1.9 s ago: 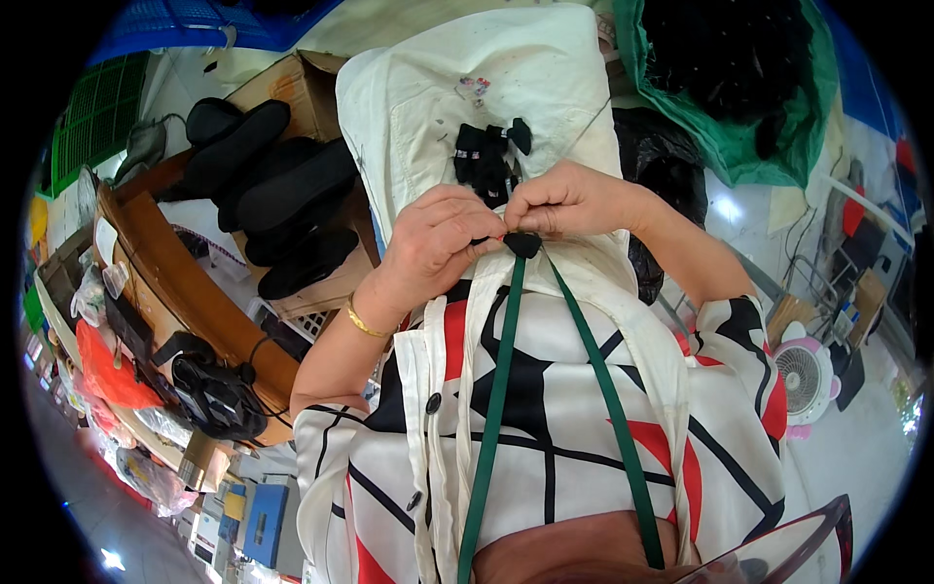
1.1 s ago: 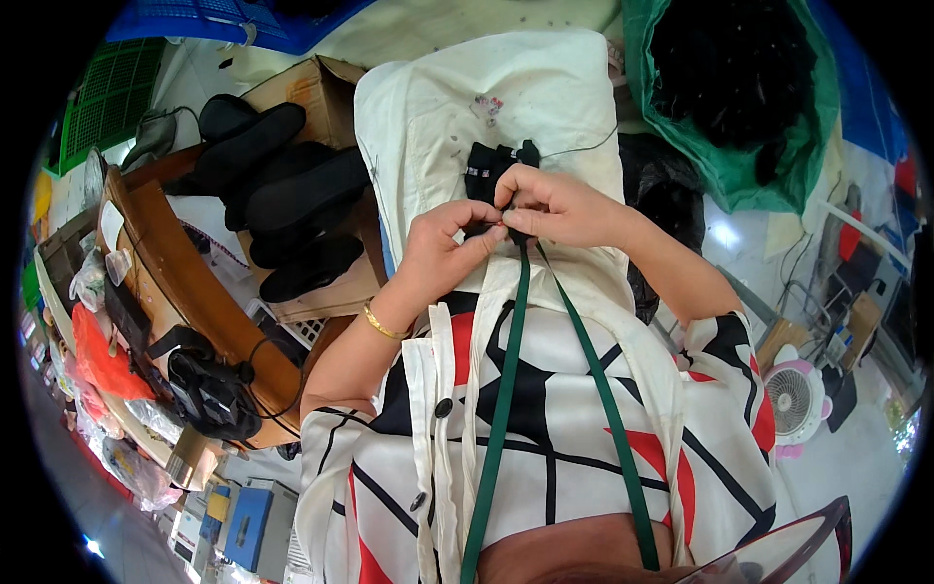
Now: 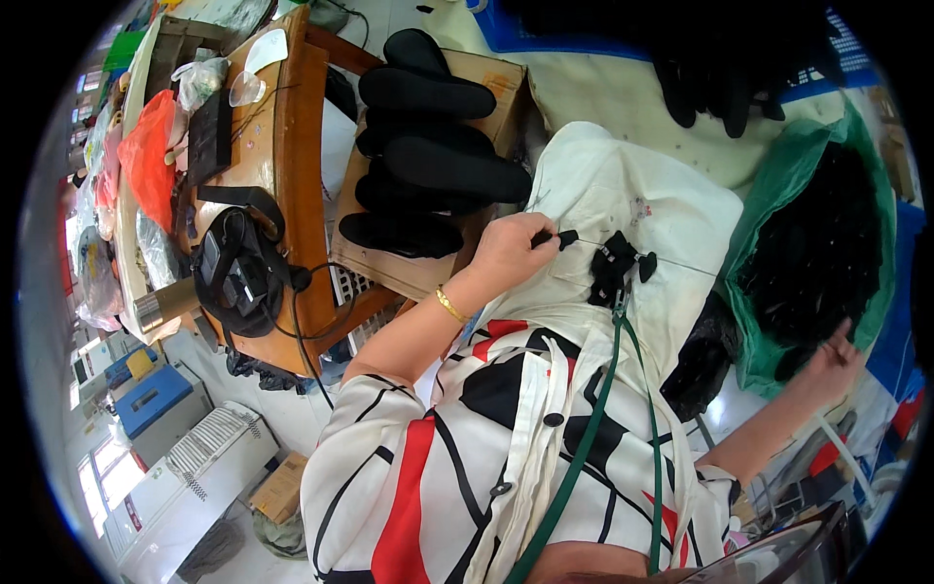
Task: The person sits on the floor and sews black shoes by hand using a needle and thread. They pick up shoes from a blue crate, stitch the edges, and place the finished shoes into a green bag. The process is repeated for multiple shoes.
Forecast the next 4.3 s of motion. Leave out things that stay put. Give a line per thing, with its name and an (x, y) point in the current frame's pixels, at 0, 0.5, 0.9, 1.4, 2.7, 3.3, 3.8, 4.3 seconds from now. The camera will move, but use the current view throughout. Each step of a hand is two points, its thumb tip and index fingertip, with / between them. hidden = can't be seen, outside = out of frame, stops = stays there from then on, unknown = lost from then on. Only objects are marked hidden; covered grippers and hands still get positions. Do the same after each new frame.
black cloth shoe: (400, 234) (400, 234) (400, 234) (399, 227) (564, 225) stops
small black fabric bow with bead: (558, 238) (563, 230) hidden hidden (572, 261) (574, 267) stops
sewing needle with black thread: (846, 327) (733, 249) (631, 242) (647, 243) (594, 245) (590, 251) (588, 250) (584, 241)
left hand: (555, 245)/(552, 238) (563, 241)/(561, 232) (408, 219)/(413, 220) (403, 215)/(397, 213) (579, 237)/(571, 241) (583, 242)/(576, 243) (575, 237)/(572, 246) (575, 242)/(578, 248)
right hand: (855, 344)/(846, 359) (745, 255)/(751, 242) (638, 252)/(636, 250) (652, 252)/(648, 250) (605, 262)/(599, 255) (599, 259)/(591, 257) (597, 262)/(593, 253) (595, 255)/(596, 254)

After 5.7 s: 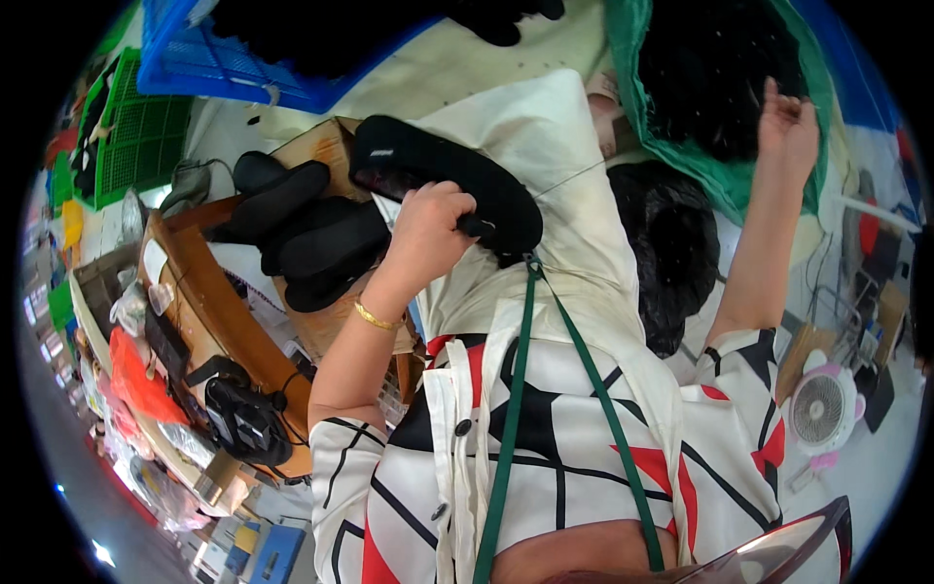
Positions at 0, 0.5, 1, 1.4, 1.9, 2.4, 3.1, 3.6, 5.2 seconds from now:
black cloth shoe: (450, 175) (498, 189) (494, 188) (491, 183) (493, 184) (491, 183) (495, 178) (495, 178) (479, 195)
small black fabric bow with bead: (476, 226) (494, 227) (483, 240) (495, 246) (495, 248) (497, 248) (524, 243) (528, 241) (487, 252)
sewing needle with black thread: (768, 85) (768, 145) (674, 143) (502, 230) (507, 238) (508, 238) (528, 237) (522, 244) (492, 231)
left hand: (479, 230)/(466, 222) (510, 238)/(494, 218) (500, 241)/(484, 227) (488, 233)/(496, 235) (486, 232)/(494, 237) (486, 231)/(495, 236) (516, 250)/(516, 241) (521, 250)/(518, 238) (484, 256)/(482, 246)
right hand: (797, 98)/(793, 95) (788, 137)/(785, 134) (686, 141)/(682, 133) (517, 232)/(511, 227) (529, 245)/(521, 239) (528, 243)/(521, 238) (532, 248)/(526, 243) (541, 250)/(530, 240) (499, 235)/(498, 234)

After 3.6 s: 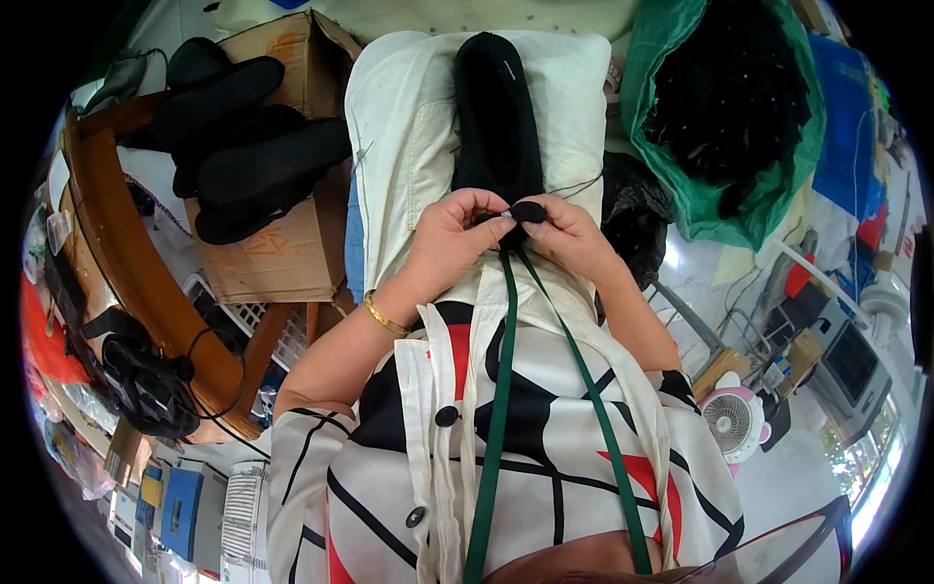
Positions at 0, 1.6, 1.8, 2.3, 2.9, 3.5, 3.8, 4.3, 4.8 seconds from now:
black cloth shoe: (496, 128) (471, 145) (476, 144) (478, 148) stops
small black fabric bow with bead: (515, 213) (469, 215) (456, 217) (477, 241) (477, 239) (461, 248) stops
sewing needle with black thread: (504, 213) (481, 192) (468, 212) (577, 195) (781, 261) (471, 239) (494, 220) (470, 226) (466, 227)
left hand: (510, 224)/(508, 208) (465, 220)/(463, 206) (469, 220)/(467, 201) (464, 243)/(470, 229) (456, 242)/(468, 233) (447, 243)/(454, 234) stops
right hand: (524, 226)/(513, 211) (489, 199)/(485, 197) (482, 221)/(486, 211) (591, 190)/(574, 202) (803, 279)/(798, 271) (483, 251)/(476, 248) (509, 232)/(502, 232) (490, 237)/(482, 230) (488, 240)/(478, 231)

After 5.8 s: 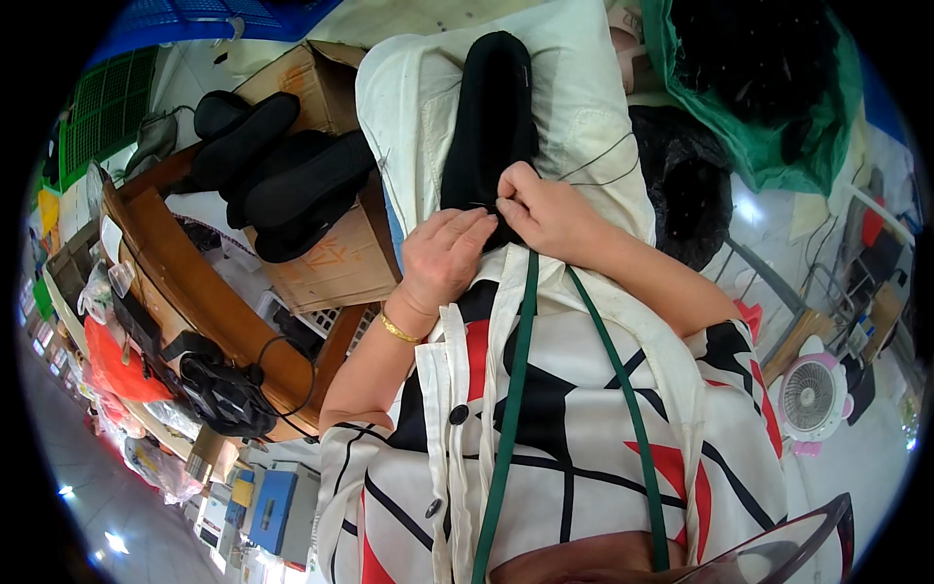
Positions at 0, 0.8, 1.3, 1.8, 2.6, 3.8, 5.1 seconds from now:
sewing needle with black thread: (486, 203) (476, 194) (584, 91) (540, 148) (498, 205) (496, 206) (484, 201)
left hand: (479, 232)/(492, 219) (475, 227)/(486, 213) (481, 219)/(489, 207) (484, 213)/(489, 200) (477, 216)/(480, 212) (475, 218)/(479, 212) (477, 227)/(481, 209)
right hand: (502, 205)/(505, 191) (482, 187)/(484, 185) (617, 26)/(606, 41) unknown

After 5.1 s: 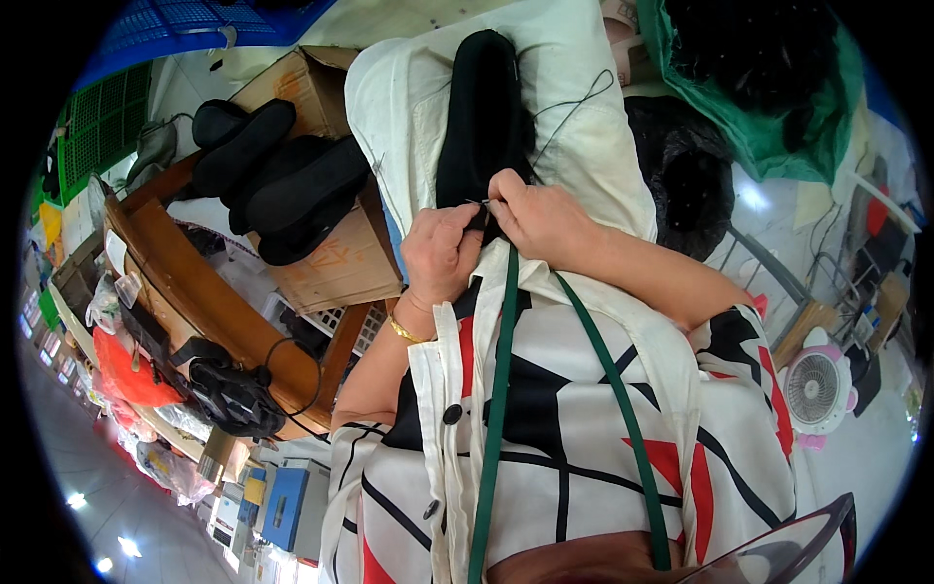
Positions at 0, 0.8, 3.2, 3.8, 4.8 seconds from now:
black cloth shoe: (483, 128) (480, 127) (464, 120) (439, 164) (433, 164)
small black fabric bow with bead: (480, 216) hidden (396, 220) (376, 131) (403, 134)
sewing needle with black thread: (479, 201) (463, 199) hidden (800, 41) (412, 118)
left hand: (473, 227)/(476, 209) (474, 228)/(484, 214) (427, 210)/(403, 202) (355, 100)/(353, 77) (400, 148)/(381, 144)
right hand: (495, 203)/(505, 195) (468, 196)/(478, 190) unknown

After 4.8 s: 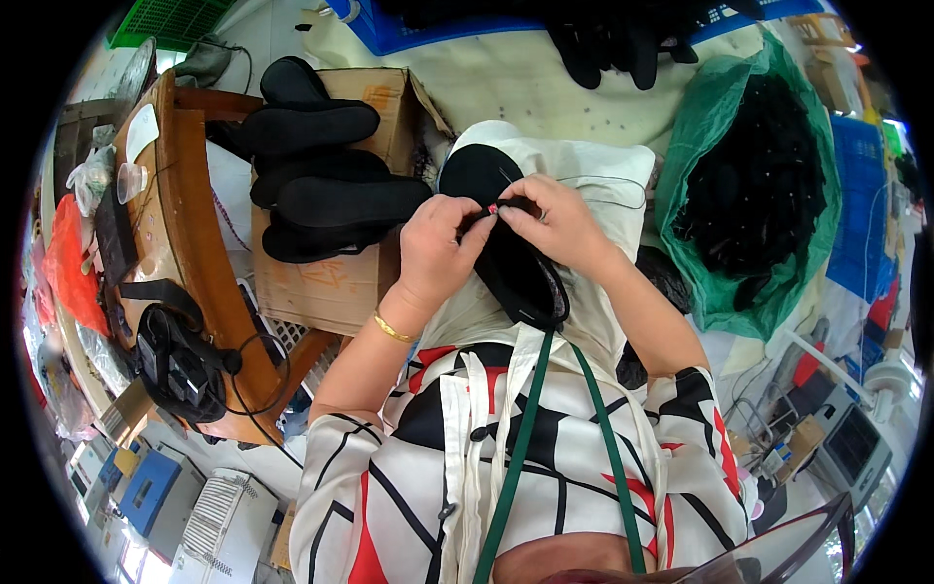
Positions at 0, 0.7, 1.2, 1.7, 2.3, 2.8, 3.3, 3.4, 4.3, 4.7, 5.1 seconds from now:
black cloth shoe: (505, 245) (510, 239) (502, 243) (512, 245) (507, 246) (496, 256) (496, 258) (495, 258) (499, 262) stops
small black fabric bow with bead: (493, 210) (488, 199) (482, 200) (480, 198) (469, 185) (465, 204) (469, 203) (469, 202) (468, 208) (470, 206) (477, 206)
sewing needle with black thread: (504, 201) (545, 176) (524, 249) (613, 250) (605, 241) (484, 201) (481, 203) (481, 201) (482, 206) (485, 206) (492, 200)
left hand: (486, 220)/(475, 209) (498, 218)/(484, 191) (482, 209)/(474, 194) (510, 206)/(474, 191) (491, 184)/(462, 179) (465, 188)/(458, 197) (470, 189)/(462, 199) (467, 189)/(463, 201) (465, 193)/(463, 203) (465, 192)/(465, 200) (478, 192)/(477, 203)
right hand: (506, 218)/(507, 199) (553, 177)/(562, 186) (552, 222)/(541, 244) (612, 256)/(620, 255) (623, 232)/(618, 222) (501, 219)/(496, 219) (495, 216)/(494, 211) (494, 216)/(495, 210) (501, 223)/(499, 218) (499, 217)/(499, 209) (505, 199)/(508, 196)

